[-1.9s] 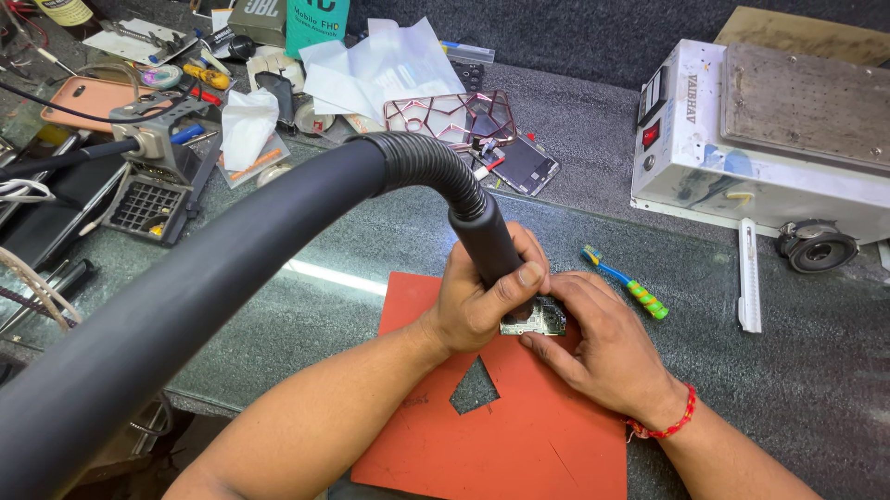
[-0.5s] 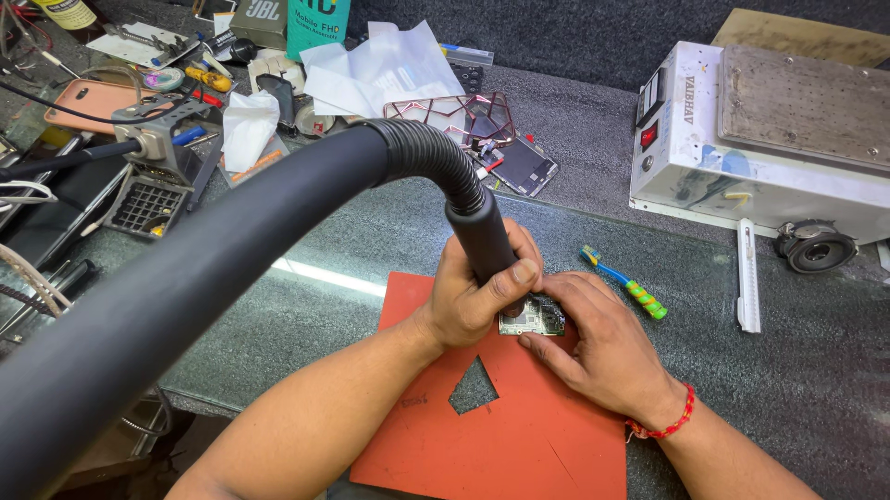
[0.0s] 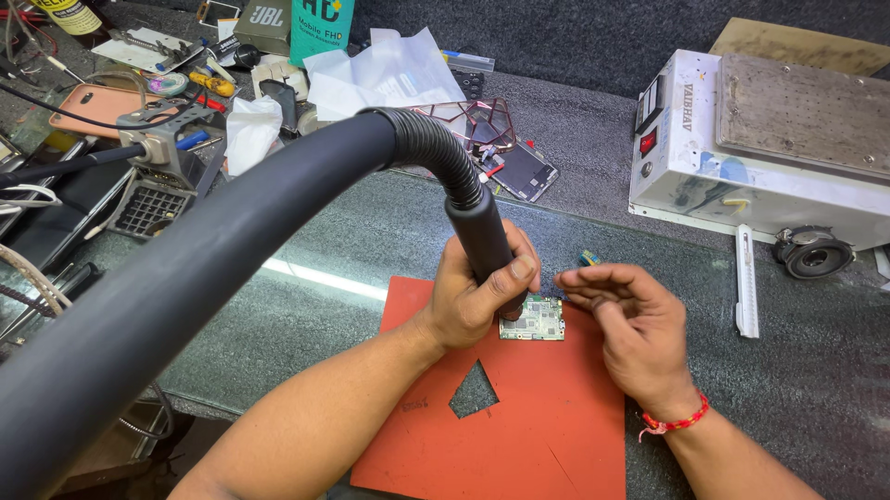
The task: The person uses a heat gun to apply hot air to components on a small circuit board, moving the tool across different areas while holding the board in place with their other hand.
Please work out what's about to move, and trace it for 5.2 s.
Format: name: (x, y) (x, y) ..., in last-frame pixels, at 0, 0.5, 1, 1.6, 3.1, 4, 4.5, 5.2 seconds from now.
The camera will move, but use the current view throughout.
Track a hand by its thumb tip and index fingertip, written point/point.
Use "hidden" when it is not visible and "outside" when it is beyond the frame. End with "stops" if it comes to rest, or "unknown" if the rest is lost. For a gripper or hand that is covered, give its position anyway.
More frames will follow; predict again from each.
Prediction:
right hand: (599, 297)/(582, 275) (597, 321)/(605, 284) (526, 352)/(531, 285) (528, 344)/(535, 286) (577, 291)/(578, 269) (521, 345)/(534, 291) (521, 347)/(527, 287) (521, 346)/(527, 285)

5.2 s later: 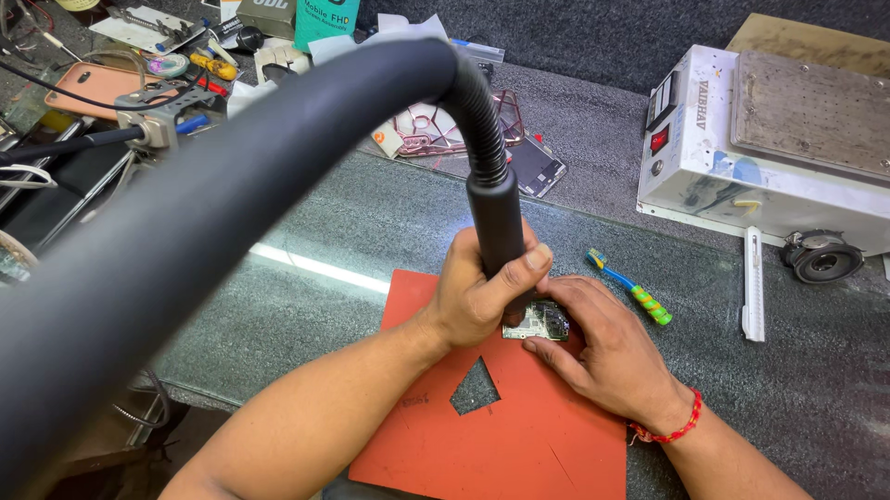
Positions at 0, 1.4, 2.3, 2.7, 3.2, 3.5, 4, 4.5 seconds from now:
black heat gun with hose: (498, 226) (493, 245) (497, 239) (489, 251) (489, 249) (499, 246) (511, 248) (503, 251)
left hand: (542, 255)/(536, 269) (537, 272)/(533, 278) (538, 269)/(533, 280) (536, 276)/(531, 280) (536, 276)/(533, 279) (543, 275)/(541, 283) (552, 277)/(549, 282) (554, 282)/(544, 284)

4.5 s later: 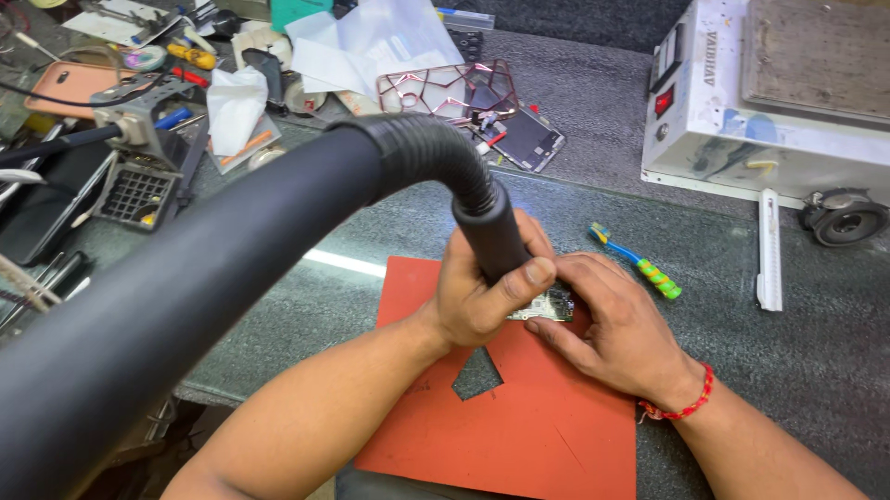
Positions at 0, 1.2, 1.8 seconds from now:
left hand: (546, 267)/(537, 268) (534, 280)/(538, 274) (536, 276)/(537, 269)

